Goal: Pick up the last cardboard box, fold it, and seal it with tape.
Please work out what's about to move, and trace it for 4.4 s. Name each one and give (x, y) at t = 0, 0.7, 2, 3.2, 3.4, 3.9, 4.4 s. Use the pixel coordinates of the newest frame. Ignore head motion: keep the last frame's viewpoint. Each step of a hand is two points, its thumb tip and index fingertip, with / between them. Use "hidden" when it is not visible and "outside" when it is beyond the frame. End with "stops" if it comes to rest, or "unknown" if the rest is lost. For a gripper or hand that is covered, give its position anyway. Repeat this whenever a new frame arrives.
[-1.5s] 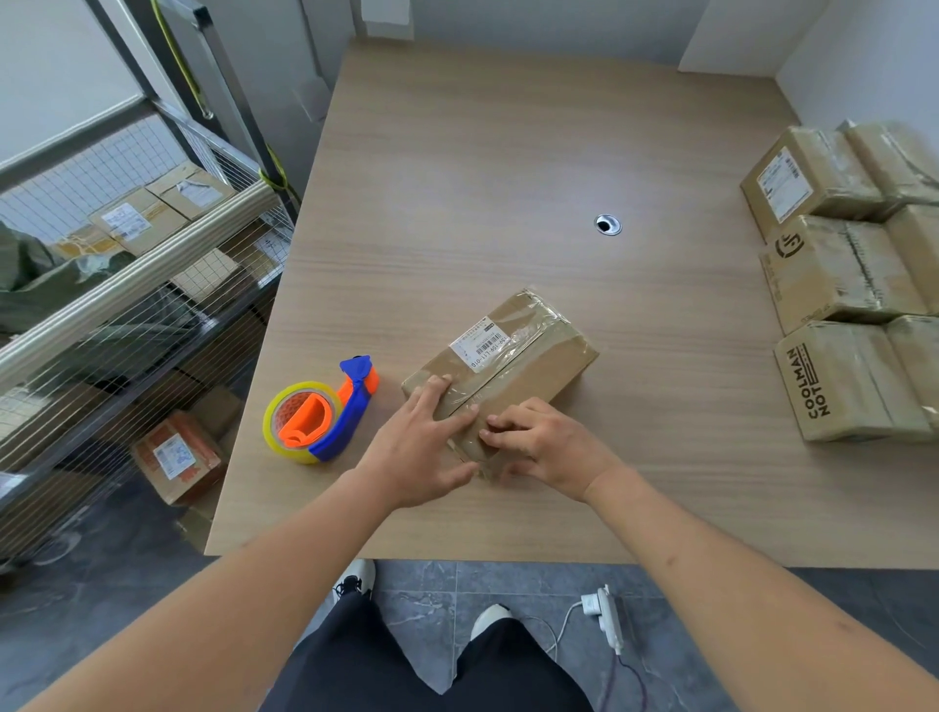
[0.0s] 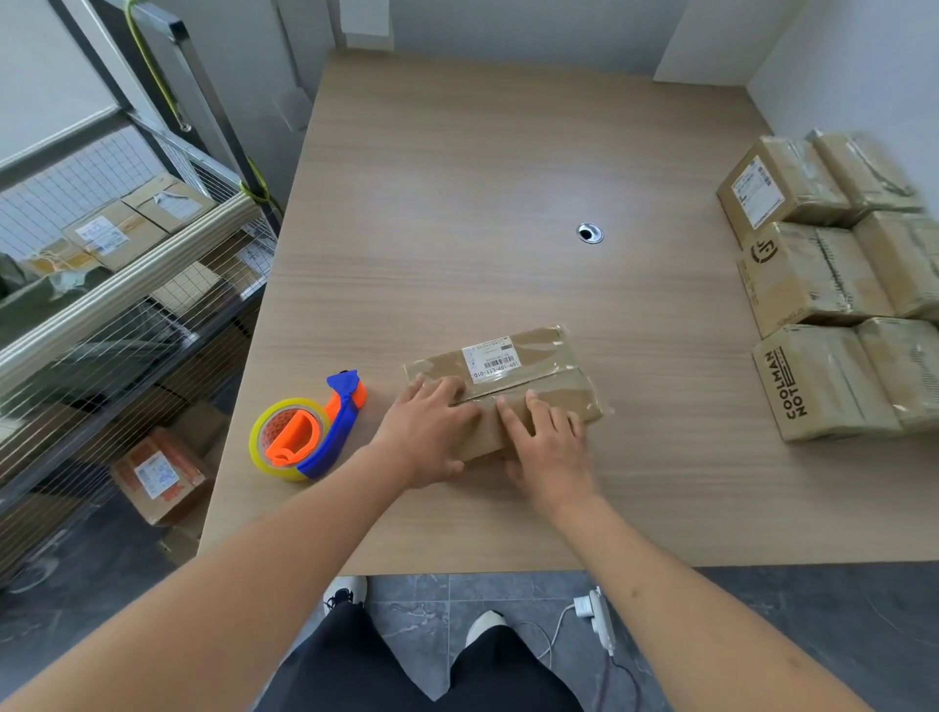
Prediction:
small taped cardboard box with white label: (506, 391) (493, 398) (480, 384) (468, 382) (464, 383) (468, 380) (473, 375)
left hand: (465, 463)/(480, 406) (490, 432)/(493, 390) (490, 495)/(463, 428) (433, 456)/(453, 429) (453, 464)/(445, 426) (448, 467)/(445, 425) (483, 451)/(476, 397)
right hand: (512, 478)/(510, 411) (519, 451)/(524, 417) (512, 482)/(505, 421) (446, 477)/(466, 426) (485, 482)/(480, 420) (501, 471)/(484, 433) (506, 467)/(503, 437)

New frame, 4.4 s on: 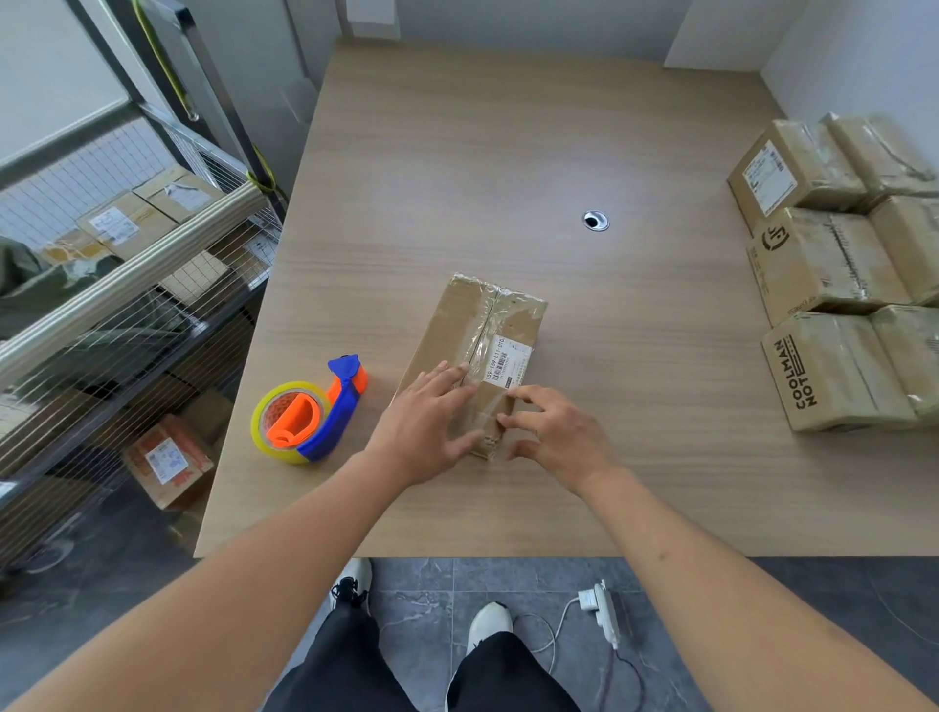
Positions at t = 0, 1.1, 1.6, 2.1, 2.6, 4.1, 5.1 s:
small taped cardboard box with white label: (472, 360) (476, 353) (472, 348) (469, 339) (459, 340) outside (753, 163)
left hand: (482, 435)/(475, 381) (466, 417)/(468, 381) (432, 431)/(439, 367) (426, 384)/(439, 357) (389, 324)/(402, 287) (813, 306)/(802, 242) (687, 169)/(674, 150)
right hand: (505, 452)/(502, 422) (486, 459)/(501, 417) (493, 448)/(495, 390) (446, 384)/(493, 341) (391, 368)/(473, 321) (895, 375)/outside (720, 175)/(749, 154)

